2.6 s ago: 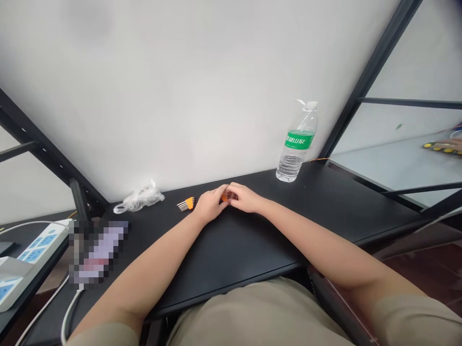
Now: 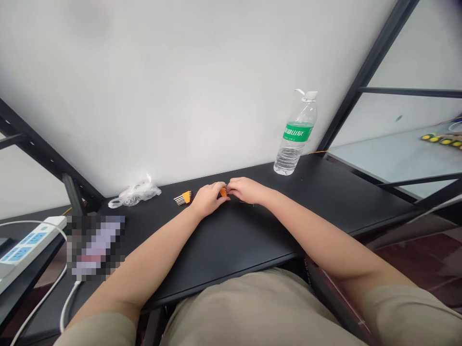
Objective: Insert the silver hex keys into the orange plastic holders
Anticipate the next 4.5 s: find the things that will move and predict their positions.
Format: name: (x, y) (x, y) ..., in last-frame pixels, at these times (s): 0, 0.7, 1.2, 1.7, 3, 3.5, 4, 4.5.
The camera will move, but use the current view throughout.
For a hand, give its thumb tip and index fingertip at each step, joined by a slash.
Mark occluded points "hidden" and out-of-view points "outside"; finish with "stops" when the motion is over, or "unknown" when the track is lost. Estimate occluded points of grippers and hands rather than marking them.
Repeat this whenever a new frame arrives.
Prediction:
orange plastic hex key holder: (224, 192) (220, 188) (219, 187) (221, 189) (222, 191) (220, 189) (221, 191) (202, 187)
thin silver hex key: hidden (246, 203) (246, 203) hidden (230, 194) (227, 187) (226, 186) hidden
left hand: (228, 199)/(226, 187) (226, 195)/(221, 183) (223, 191)/(225, 186) (226, 194)/(227, 185) (227, 197)/(228, 186) (226, 194)/(225, 183) (226, 197)/(228, 190) (197, 179)/(199, 179)
right hand: (230, 193)/(231, 197) (227, 189)/(229, 192) (237, 196)/(237, 195) (240, 200)/(239, 200) (237, 196)/(235, 199) (228, 192)/(227, 191) (228, 188)/(229, 191) (203, 188)/(200, 189)

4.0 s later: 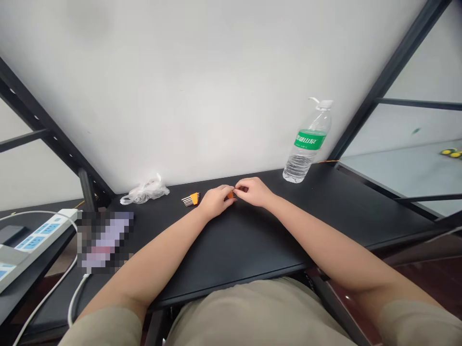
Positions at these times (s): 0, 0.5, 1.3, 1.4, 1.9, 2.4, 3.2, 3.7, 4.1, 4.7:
orange plastic hex key holder: (230, 194) (212, 189) (186, 182) (186, 182) (191, 184) (192, 181) hidden hidden (188, 184) (188, 184)
orange plastic hex key holder: (195, 198) (196, 197) (197, 196) (197, 196) (197, 196) (197, 197) (201, 188) (201, 190) (200, 189) (203, 187)
bunch of silver hex keys: (187, 201) (193, 199) (203, 195) (203, 196) (203, 195) (202, 195) (204, 186) hidden hidden hidden
left hand: (235, 200)/(237, 194) (207, 180)/(209, 180) (194, 188)/(196, 187) (195, 188)/(197, 188) (197, 188)/(193, 173) (197, 189)/(200, 188) (195, 202)/(202, 188) (206, 197)/(201, 192) (206, 196)/(201, 191) (209, 194)/(204, 189)
right hand: (237, 191)/(238, 194) (211, 190)/(208, 190) (206, 198)/(202, 200) (206, 199)/(204, 201) (205, 196)/(203, 200) (200, 204)/(198, 199) (205, 186)/(203, 188) (197, 180)/(202, 188) (198, 178)/(204, 187) (199, 177)/(206, 187)

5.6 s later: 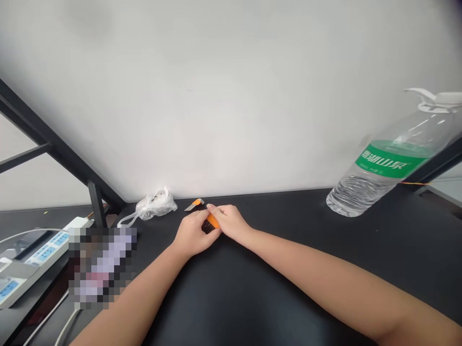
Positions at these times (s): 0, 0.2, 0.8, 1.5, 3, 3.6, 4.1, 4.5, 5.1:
bunch of silver hex keys: hidden (207, 226) (212, 210) (240, 211) (242, 218) stops
silver hex key: hidden hidden hidden hidden hidden hidden hidden (242, 218) (228, 215)
left hand: (218, 228)/(217, 221) (217, 227)/(216, 220) (215, 227)/(210, 225) (216, 224)/(208, 223) (222, 232)/(223, 215) (222, 231)/(223, 219) (226, 238)/(227, 225) (223, 235)/(224, 219) (224, 234)/(223, 219)
right hand: (209, 206)/(219, 223) (209, 206)/(219, 224) (212, 202)/(219, 218) (235, 202)/(249, 211) (238, 209)/(232, 214) (244, 214)/(234, 219) (239, 220)/(231, 224) (254, 215)/(253, 217) (242, 213)/(238, 217)

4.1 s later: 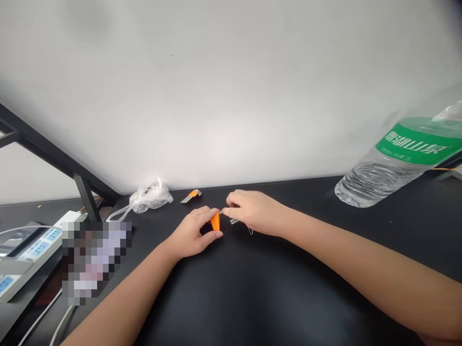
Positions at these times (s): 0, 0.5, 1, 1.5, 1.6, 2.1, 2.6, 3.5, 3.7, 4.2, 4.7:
silver hex key: hidden (240, 210) (225, 208) (222, 213) (222, 215) (221, 214) (221, 215) (221, 214) (220, 215) (221, 214) hidden
silver hex key: hidden hidden hidden hidden hidden hidden (238, 220) (239, 225) (238, 225) (239, 218) (224, 220)
right hand: (237, 214)/(227, 218) (253, 206)/(252, 208) (240, 206)/(236, 210) (237, 211)/(228, 216) (237, 213)/(225, 217) (238, 218)/(230, 219) (254, 223)/(251, 222) (254, 231)/(249, 229) (251, 229)/(245, 228) (252, 224)/(252, 227) (234, 219)/(234, 223)

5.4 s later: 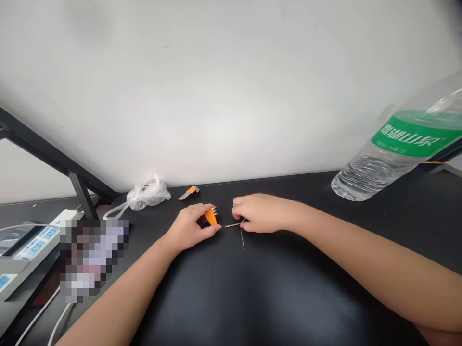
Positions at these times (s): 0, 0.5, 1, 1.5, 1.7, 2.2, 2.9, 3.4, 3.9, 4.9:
orange plastic hex key holder: (210, 217) (210, 215) (214, 219) (210, 217) (209, 222) (216, 218) (224, 224) (226, 226) (229, 225) (226, 222)
silver hex key: (232, 225) (222, 213) (223, 219) (216, 216) (215, 220) hidden hidden hidden hidden hidden
silver hex key: hidden hidden hidden (236, 212) (235, 214) (241, 207) (235, 224) (237, 226) (240, 224) (234, 218)
left hand: (218, 226)/(217, 210) (217, 223)/(216, 210) (221, 227)/(219, 215) (216, 225)/(213, 215) (217, 232)/(211, 224) (228, 225)/(222, 215) (236, 234)/(228, 220) (237, 236)/(228, 226) (236, 235)/(232, 217) (236, 231)/(230, 212)
right hand: (246, 224)/(245, 226) (234, 215)/(236, 218) (229, 217)/(226, 220) (238, 218)/(244, 214) (244, 219)/(246, 218) (251, 210)/(244, 210) (244, 225)/(237, 226) (248, 226)/(244, 231) (251, 221)/(241, 218) (268, 237)/(271, 240)

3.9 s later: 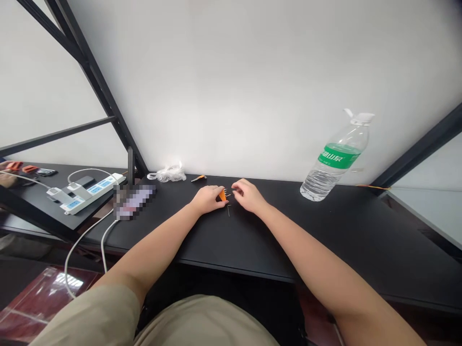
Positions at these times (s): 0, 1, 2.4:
thin silver hex key: hidden (239, 204) (227, 198)
right hand: (236, 193)/(231, 190) (246, 209)/(247, 209) (231, 198)/(227, 196)

